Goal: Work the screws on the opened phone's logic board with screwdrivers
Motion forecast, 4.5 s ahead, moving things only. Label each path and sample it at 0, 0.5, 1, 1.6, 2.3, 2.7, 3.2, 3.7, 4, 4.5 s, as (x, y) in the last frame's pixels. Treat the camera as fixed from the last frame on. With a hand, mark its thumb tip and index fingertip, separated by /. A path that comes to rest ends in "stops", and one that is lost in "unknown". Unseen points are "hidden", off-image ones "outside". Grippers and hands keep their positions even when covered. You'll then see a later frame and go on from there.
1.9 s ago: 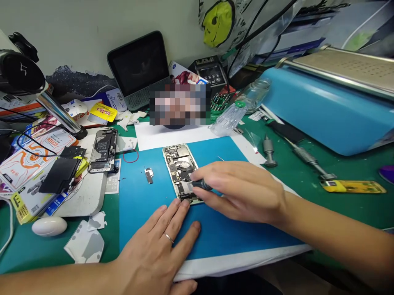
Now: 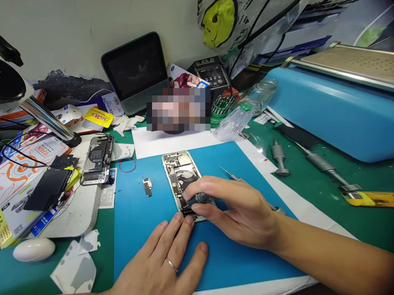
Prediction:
dark gray precision screwdriver: (198, 198) (194, 204) (189, 202) (188, 207) (186, 204) (185, 203) (189, 203) (188, 201) (188, 201) (189, 194)
left hand: (189, 269)/(204, 242) (185, 266)/(204, 240) (196, 285)/(204, 243) outside/(204, 240) (191, 269)/(204, 240) stops
right hand: (199, 206)/(190, 186) (194, 212)/(181, 196) (189, 210)/(177, 194) (191, 215)/(179, 201) (185, 209)/(175, 202) (187, 205)/(176, 199) (183, 204)/(175, 197) (187, 203)/(175, 193) (187, 204)/(175, 194) (186, 202)/(176, 178)

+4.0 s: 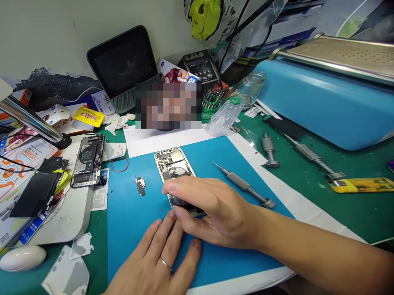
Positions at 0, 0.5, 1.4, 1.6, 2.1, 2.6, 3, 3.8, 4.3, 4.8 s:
dark gray precision screwdriver: (177, 200) (179, 193) (176, 196) (176, 197) (176, 196) (184, 188) (206, 172) (230, 171) (212, 173) (207, 170)
light gray precision screwdriver: (243, 184) (243, 184) (243, 184) (243, 184) (243, 184) (243, 184) hidden hidden hidden (255, 180)
left hand: (187, 267)/(199, 236) (186, 265)/(199, 237) (189, 273)/(207, 253) (193, 274)/(209, 255) (196, 284)/(207, 255) (195, 279)/(207, 254) (188, 280)/(207, 253) outside/(208, 253) outside/(209, 255) outside/(209, 257)
right hand: (178, 202)/(162, 193) (177, 201)/(163, 177) (171, 209)/(168, 177) (171, 212)/(169, 185) (170, 211)/(163, 184) (176, 199)/(177, 172) (187, 181)/(209, 146) (228, 167)/(205, 169) (229, 178)/(200, 174) (244, 178)/(233, 172)

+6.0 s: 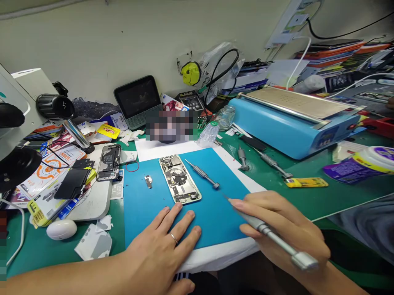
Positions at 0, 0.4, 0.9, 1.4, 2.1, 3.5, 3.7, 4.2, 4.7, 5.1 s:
light gray precision screwdriver: (262, 227) (226, 180) (187, 188) (190, 181) (188, 185) (188, 180) stops
right hand: (239, 214)/(232, 203) (216, 188)/(238, 154) (188, 191)/(185, 172) (193, 182)/(184, 162) (188, 186)/(179, 169) (187, 184)/(180, 162) (188, 185)/(180, 163) (185, 181)/(179, 159) (186, 182)/(179, 159) (187, 184)/(181, 161)

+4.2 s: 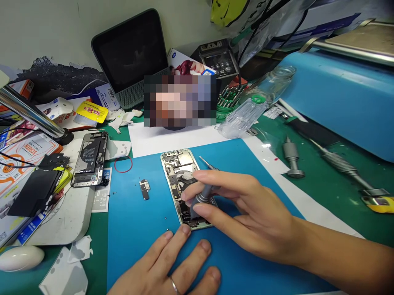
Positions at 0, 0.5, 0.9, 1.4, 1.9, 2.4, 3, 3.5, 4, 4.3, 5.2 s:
light gray precision screwdriver: (203, 197) (203, 195) (204, 199) (206, 223) (205, 226) (202, 225) (199, 218) (204, 207) (194, 208) (195, 206) (196, 202)
right hand: (198, 206)/(191, 174) (199, 207)/(192, 176) (200, 211)/(195, 181) (204, 237)/(186, 235) (208, 237)/(189, 239) (207, 234)/(189, 239) (211, 224)/(193, 228) (205, 213)/(197, 190) (198, 214)/(188, 192) (198, 213)/(189, 191) (197, 208)/(189, 185)

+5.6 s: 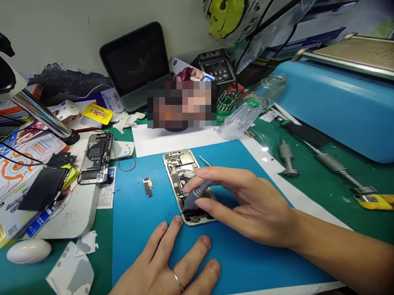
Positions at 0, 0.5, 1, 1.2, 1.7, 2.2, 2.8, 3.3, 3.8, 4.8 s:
light gray precision screwdriver: (198, 193) (197, 193) (194, 193) (194, 190) (196, 190) (197, 192) (257, 185) (256, 229) (271, 236) (271, 236)
left hand: outside/(217, 264) (201, 294)/(215, 263) outside/(216, 262) (204, 293)/(217, 262) outside/(220, 263) (205, 290)/(216, 266) outside/(215, 264) outside/(215, 262) outside outside/(189, 293)
right hand: (199, 200)/(193, 173) (199, 200)/(193, 173) (195, 200)/(185, 178) (194, 196)/(184, 175) (197, 196)/(190, 172) (199, 198)/(192, 173) (236, 190)/(251, 186) (267, 248)/(246, 236) outside outside

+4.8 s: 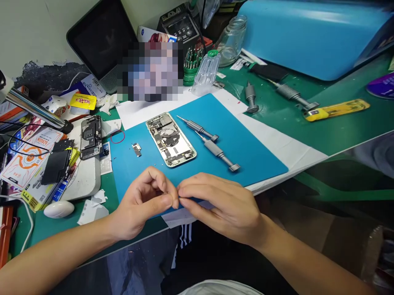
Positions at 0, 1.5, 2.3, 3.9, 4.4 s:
left hand: (178, 197)/(162, 194) (179, 196)/(166, 197) (180, 196)/(167, 196) (206, 258)/(207, 201) (196, 240)/(191, 186)

